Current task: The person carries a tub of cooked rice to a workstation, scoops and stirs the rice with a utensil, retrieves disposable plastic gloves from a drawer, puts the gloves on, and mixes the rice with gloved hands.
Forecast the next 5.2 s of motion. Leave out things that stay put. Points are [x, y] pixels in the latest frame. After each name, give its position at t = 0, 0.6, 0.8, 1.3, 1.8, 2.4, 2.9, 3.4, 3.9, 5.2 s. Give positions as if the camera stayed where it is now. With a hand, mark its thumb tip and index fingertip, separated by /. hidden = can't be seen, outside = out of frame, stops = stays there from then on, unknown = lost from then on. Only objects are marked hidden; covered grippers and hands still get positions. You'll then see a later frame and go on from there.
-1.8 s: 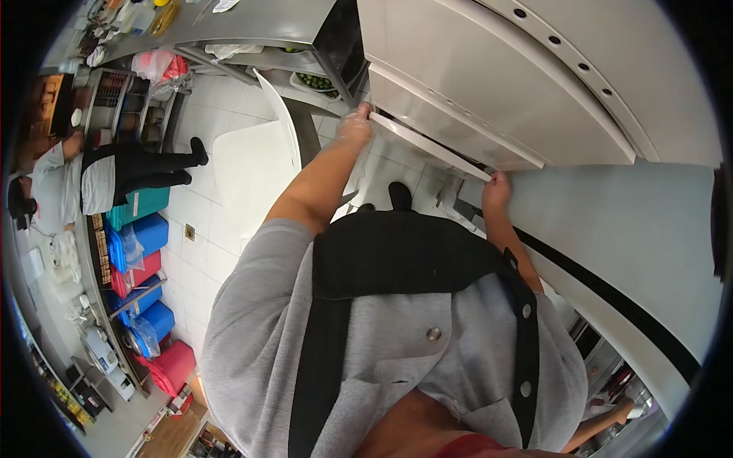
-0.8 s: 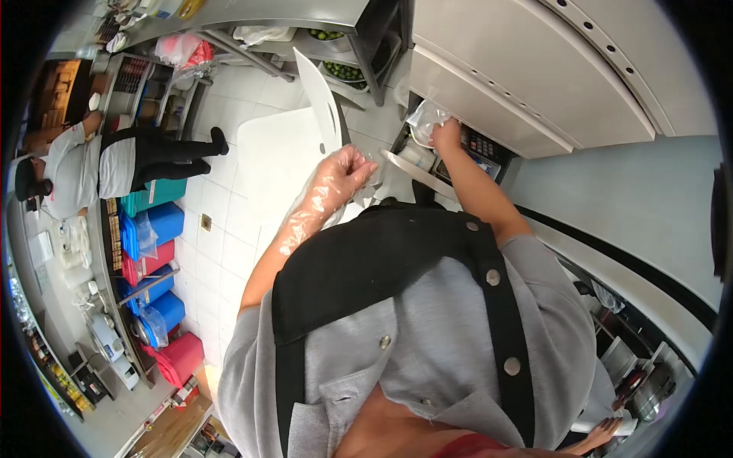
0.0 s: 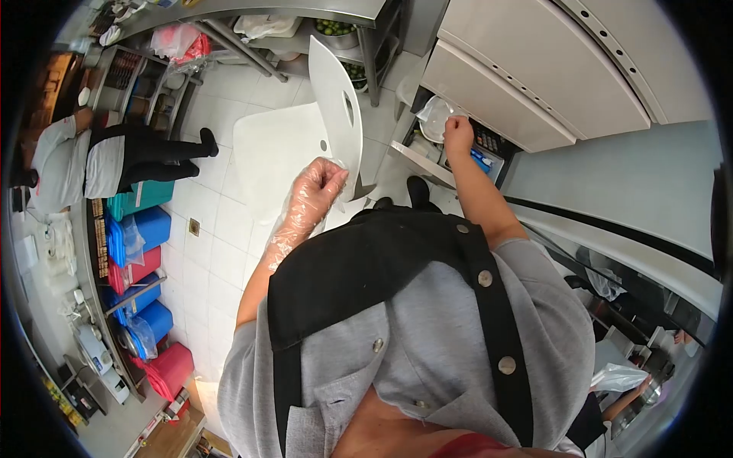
beige plastic drawer: [441, 155] [441, 155] [441, 155] [441, 155] [441, 155] [466, 149] [494, 185] [494, 185] hidden hidden
clear plastic glove: [435, 116] [440, 115] [436, 116] [455, 120] [484, 138] [442, 194] [383, 229] [306, 274] [227, 318] [170, 387]
clear plastic glove: [435, 116] [440, 115] [436, 116] [455, 120] [484, 138] [442, 194] [383, 229] [306, 274] [227, 318] [168, 385]
white plastic chair: [305, 137] [305, 137] [305, 137] [305, 137] [305, 137] [310, 139] [360, 135] [380, 125] [432, 68] [432, 68]
left hand: [344, 175]/[339, 178] [333, 178]/[327, 182] [342, 177]/[337, 179] [335, 167]/[331, 168] [345, 158]/[332, 142] [362, 169]/[344, 133] [444, 173]/[415, 131] [432, 194]/[427, 166] [214, 315]/[213, 304] [168, 388]/[170, 389]
right hand: [448, 119]/[450, 120] [448, 131]/[450, 127] [440, 123]/[442, 114] [487, 133]/[492, 129] [534, 150]/[529, 146] [464, 168]/[462, 165] [456, 199]/[455, 194] [425, 224]/[419, 217] [190, 311]/[179, 302] [158, 382]/[160, 380]

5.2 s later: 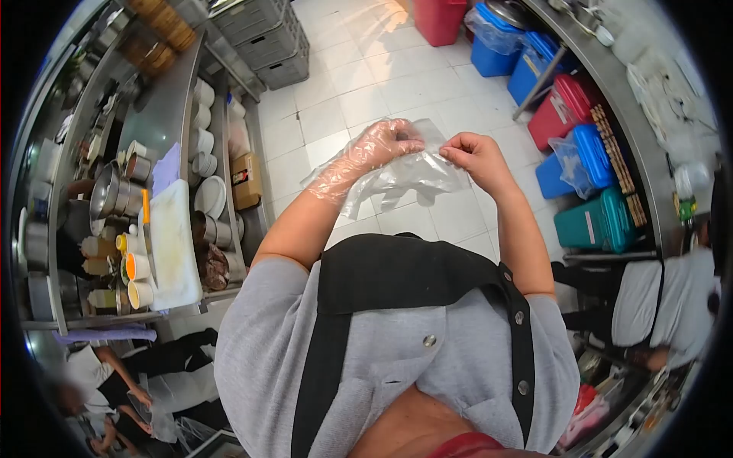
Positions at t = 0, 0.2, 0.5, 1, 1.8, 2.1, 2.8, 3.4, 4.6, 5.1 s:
clear plastic glove: [415, 169] [404, 134] [369, 83] [341, 33] outside outside [218, 43] [255, 62] [385, 349] [383, 435]
clear plastic glove: [421, 172] [411, 136] [375, 83] [344, 33] outside outside [218, 41] [247, 61] [276, 331] [299, 400]
left hand: [418, 148]/[415, 141] [400, 112]/[398, 110] [364, 64]/[364, 66] [329, 16]/[327, 18] outside outside [227, 53]/[228, 58] [272, 59]/[272, 67] [383, 323]/[387, 323] [387, 416]/[388, 422]
right hand: [445, 152]/[444, 153] [421, 113]/[427, 122] [379, 59]/[381, 63] [347, 13]/[361, 16] outside outside [293, 36]/[293, 41] [248, 62]/[269, 70] [297, 318]/[302, 329] [297, 390]/[304, 390]

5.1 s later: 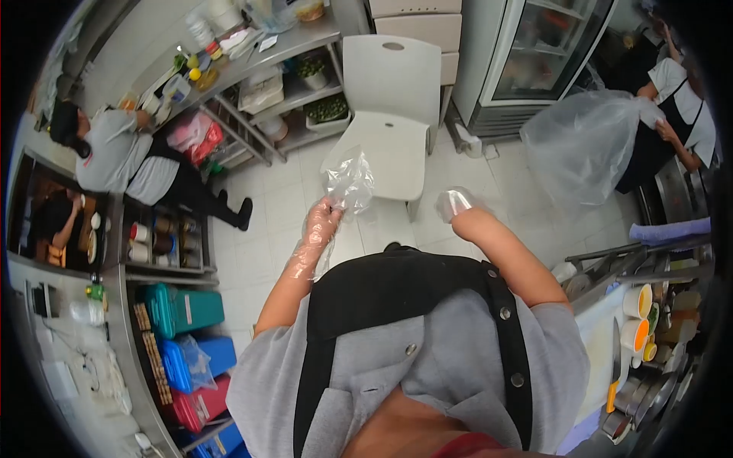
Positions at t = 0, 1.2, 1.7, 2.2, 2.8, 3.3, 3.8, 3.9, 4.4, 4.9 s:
beige plastic drawer: [448, 69] [448, 69] [418, 75] [419, 72] [419, 65] [418, 56] stops
clear plastic glove: [348, 181] [370, 81] [367, 71] [365, 78] [370, 80] [360, 86] [360, 87] [355, 85] [353, 88] [350, 91]
clear plastic glove: [456, 205] [430, 75] [466, 63] [467, 64] [466, 63] [474, 60] [401, 81] [400, 77] stops
left hand: [343, 210]/[344, 200] [367, 93]/[364, 85] [363, 88]/[360, 82] [365, 93]/[360, 89] [366, 95]/[364, 89] [363, 96]/[359, 91] [361, 101]/[357, 96] [360, 100]/[356, 97] [358, 104]/[353, 101] [356, 109]/[349, 108]
right hand: [457, 220]/[451, 217] [426, 70]/[421, 69] [460, 55]/[460, 60] [457, 59]/[458, 57] [455, 56]/[453, 61] [459, 55]/[459, 58] [409, 79]/[408, 83] [407, 72]/[406, 77] [415, 69]/[411, 73] [422, 64]/[416, 64]

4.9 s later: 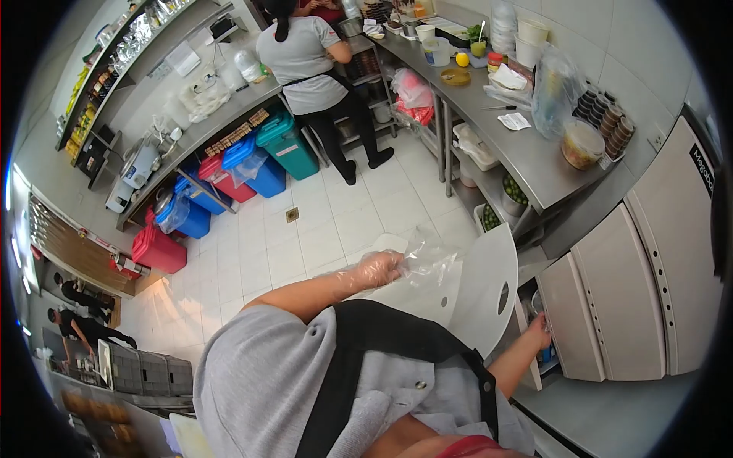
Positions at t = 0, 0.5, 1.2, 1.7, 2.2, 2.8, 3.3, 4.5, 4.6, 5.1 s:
beige plastic drawer: [531, 332] [531, 332] [531, 332] [530, 337] [538, 328] [547, 351] stops
clear plastic glove: [431, 259] [431, 261] [430, 262] [426, 255] [421, 254] [339, 216] [258, 217] [210, 232] [202, 237] [185, 239]
white plastic chair: [452, 300] [452, 300] [452, 300] [452, 300] [452, 300] [452, 300] [450, 296] [492, 258] stops
left hand: [399, 273]/[403, 265] [402, 275]/[404, 269] [400, 277]/[398, 270] [398, 268]/[401, 263] [393, 269]/[395, 262] [326, 239]/[329, 236] [257, 236]/[259, 235] [206, 245]/[206, 243] [199, 251]/[199, 250] [172, 287]/[175, 291]
right hand: [554, 329]/[556, 320] [555, 318]/[552, 307] [560, 319]/[560, 301] [513, 335]/[510, 331] [540, 322]/[539, 317] [477, 369]/[479, 368] [491, 333]/[493, 339] [207, 220]/[213, 221] [200, 224]/[204, 227] [174, 226]/[178, 227]

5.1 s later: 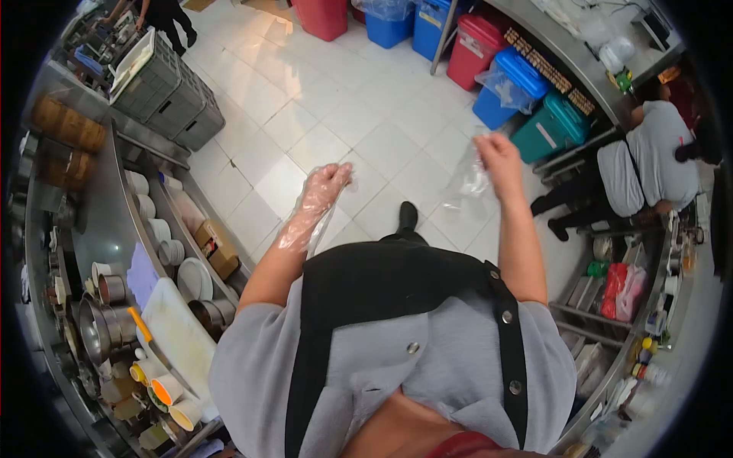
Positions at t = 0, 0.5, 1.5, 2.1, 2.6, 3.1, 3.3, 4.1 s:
clear plastic glove: [467, 183] [386, 74] [311, 24] [306, 5] [301, 6] [294, 13] [296, 16] [307, 14]
left hand: [348, 172]/[345, 178] [357, 84]/[355, 104] [304, 25]/[309, 28] [299, 3]/[301, 5] [293, 2]/[296, 6] [296, 2]/[298, 12] [294, 5]/[298, 16] [306, 10]/[307, 14]
right hand: [478, 139]/[476, 145] [394, 45]/[398, 45] [325, 14]/[324, 19] outside outside/[312, 1] [308, 8]/[303, 1] [306, 7]/[305, 5] [315, 10]/[316, 12]

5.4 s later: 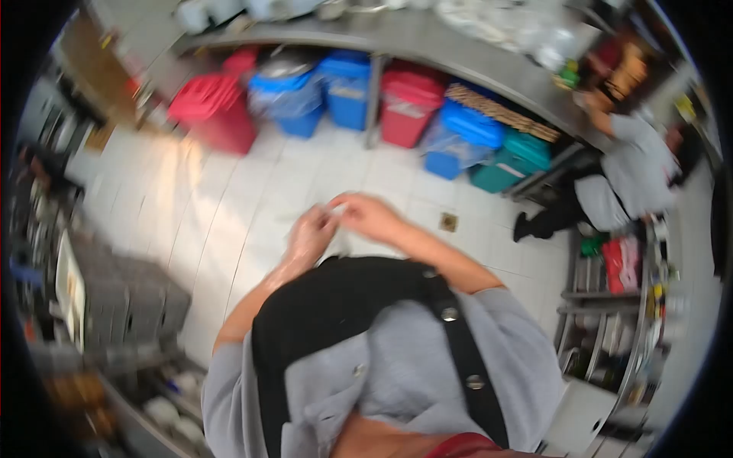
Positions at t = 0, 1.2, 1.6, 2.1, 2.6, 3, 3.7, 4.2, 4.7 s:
clear plastic glove: [326, 215] [338, 207] [329, 184] [343, 163] [364, 139] [380, 143] [399, 143] [383, 131] [363, 113]
left hand: [334, 219]/[329, 218] [354, 219]/[351, 210] [356, 216]/[351, 214] [356, 218]/[351, 212] [379, 215]/[379, 210] [409, 224]/[406, 222] [411, 221]/[409, 215] [407, 201]/[400, 161] [388, 169]/[376, 149]
right hand: [341, 219]/[336, 205] [339, 202]/[328, 200] [343, 164]/[327, 166] [346, 139]/[325, 139] [380, 111]/[352, 100] [408, 107]/[362, 89] [384, 99]/[394, 85] [348, 130]/[369, 86] [328, 123]/[335, 79]

